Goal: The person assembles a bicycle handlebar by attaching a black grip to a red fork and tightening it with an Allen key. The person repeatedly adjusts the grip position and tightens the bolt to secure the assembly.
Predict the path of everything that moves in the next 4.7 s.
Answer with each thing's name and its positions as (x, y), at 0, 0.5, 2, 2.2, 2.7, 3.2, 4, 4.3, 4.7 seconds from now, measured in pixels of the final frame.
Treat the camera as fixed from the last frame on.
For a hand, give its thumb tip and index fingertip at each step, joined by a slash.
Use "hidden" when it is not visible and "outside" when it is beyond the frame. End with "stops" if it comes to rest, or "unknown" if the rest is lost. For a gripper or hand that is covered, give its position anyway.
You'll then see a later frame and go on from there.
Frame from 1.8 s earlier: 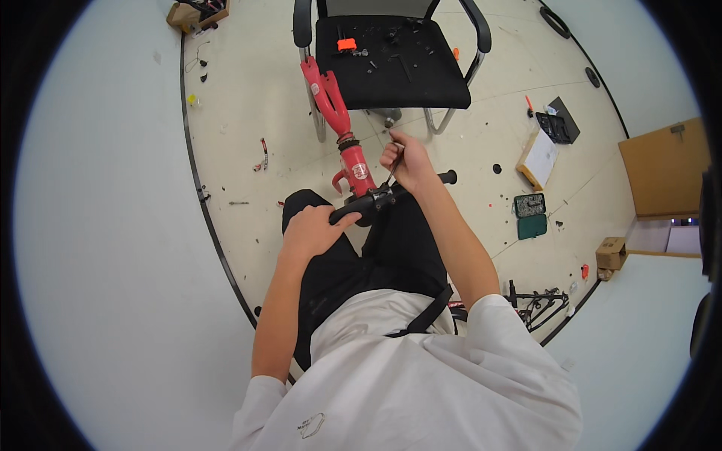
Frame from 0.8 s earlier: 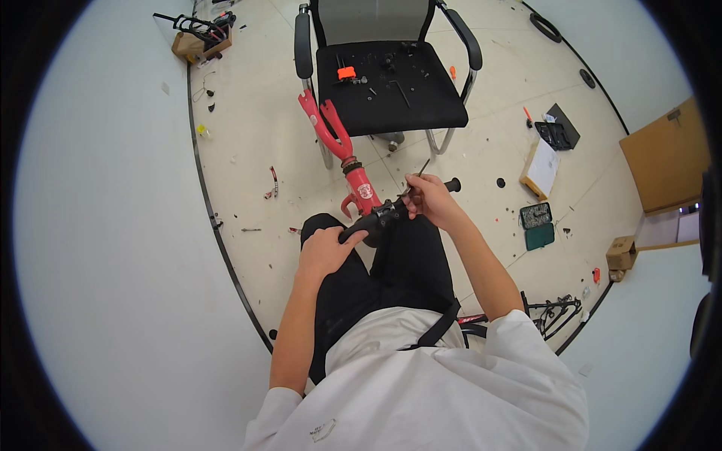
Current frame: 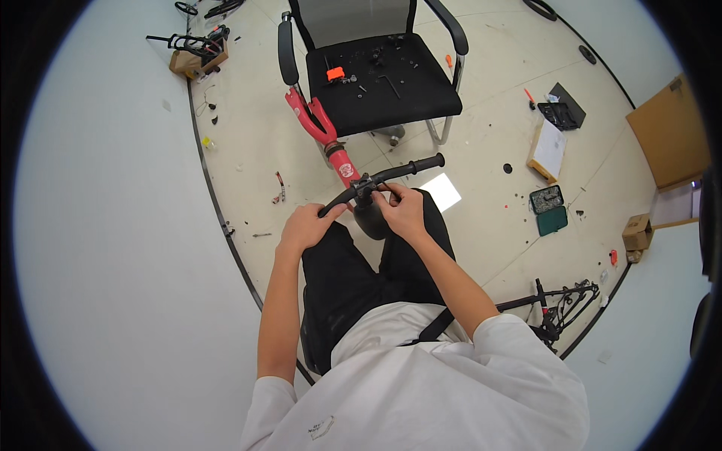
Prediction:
red bicycle frame with fork and black handlebar: (345, 170) (345, 173) (333, 151) (345, 188) (330, 194) (328, 185) (344, 165) (345, 174) (342, 175)
Allen key: (385, 192) (429, 159) (428, 167) (435, 199) (412, 196) (406, 195) (412, 174) (411, 189) (410, 196)
left hand: (344, 206)/(322, 224) (343, 218)/(322, 224) (316, 204)/(294, 214) (329, 233)/(312, 239) (316, 238)/(300, 243) (309, 232)/(293, 236) (328, 215)/(318, 218) (329, 221)/(317, 220) (320, 221)/(309, 218)
right hand: (376, 195)/(380, 188) (424, 170)/(431, 157) (434, 171)/(440, 157) (438, 202)/(445, 187) (419, 202)/(423, 188) (414, 190)/(421, 180) (422, 156)/(429, 157) (419, 175)/(426, 172) (416, 187)/(426, 183)

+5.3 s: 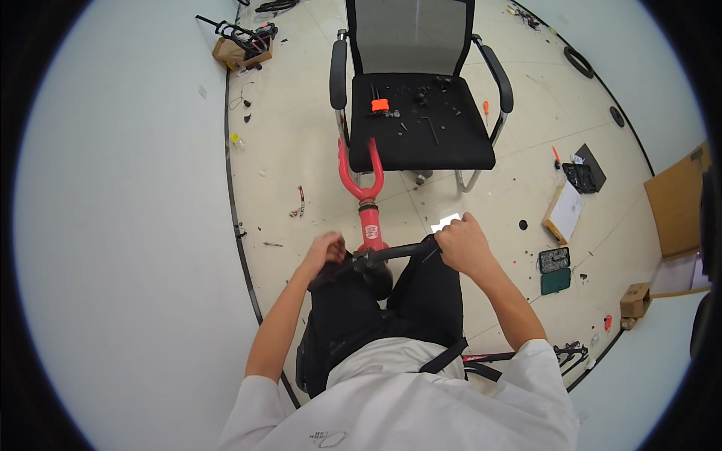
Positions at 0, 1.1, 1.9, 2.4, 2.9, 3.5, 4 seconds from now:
red bicycle frame with fork and black handlebar: (371, 230) (376, 236) (388, 241) (371, 246) (374, 256) (378, 279) (371, 234)
left hand: (339, 233)/(344, 241) (342, 236)/(332, 241) (349, 261)/(338, 274) (333, 271)/(331, 282) (335, 276)/(326, 290) (382, 326)/(363, 304) (376, 272)/(355, 261)
right hand: (447, 244)/(449, 247) (446, 269)/(452, 264) (457, 274)/(459, 269) (449, 267)/(454, 264) (442, 287)/(446, 281) (445, 306)/(446, 290) (440, 267)/(441, 249)

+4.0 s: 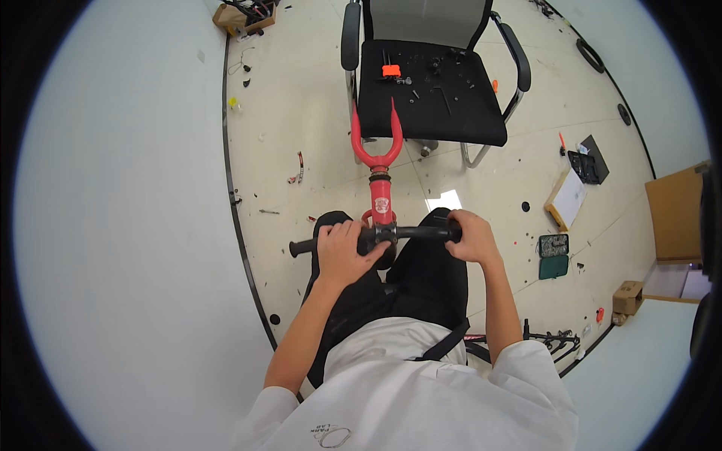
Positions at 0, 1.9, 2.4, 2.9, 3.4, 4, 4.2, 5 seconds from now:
red bicycle frame with fork and black handlebar: (381, 204) (389, 160) (390, 164) stops
Allen key: (442, 218) (388, 139) (372, 148) (358, 147) (362, 146) (351, 147) (348, 150) (343, 156)
left hand: (386, 244)/(364, 232) (378, 250)/(373, 245) (383, 250)/(379, 246) (382, 251)/(379, 247) (382, 252)/(379, 249) (375, 243)/(371, 240) (358, 216)/(351, 209) (352, 191)/(343, 182)
right hand: (451, 243)/(452, 225) (392, 125)/(396, 135) (372, 136)/(378, 143) (364, 145)/(372, 149) (367, 143)/(375, 155) (356, 140)/(375, 153) (352, 140)/(370, 152) (343, 159)/(360, 158)

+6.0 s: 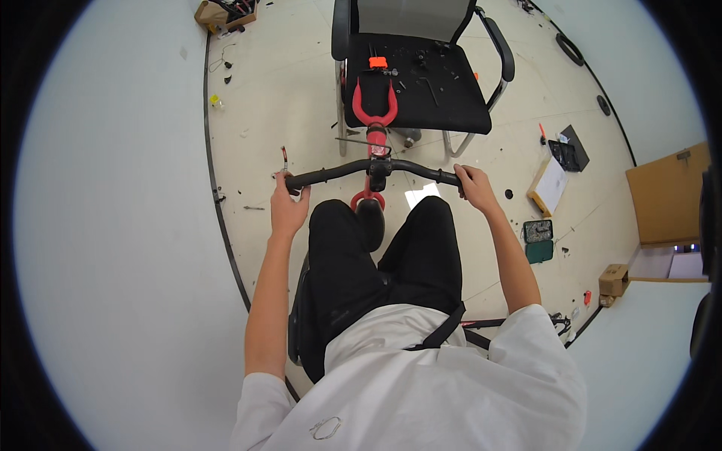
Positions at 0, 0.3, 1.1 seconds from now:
left hand: (309, 189)/(294, 177) (312, 181)/(306, 168) (320, 196)/(312, 195)

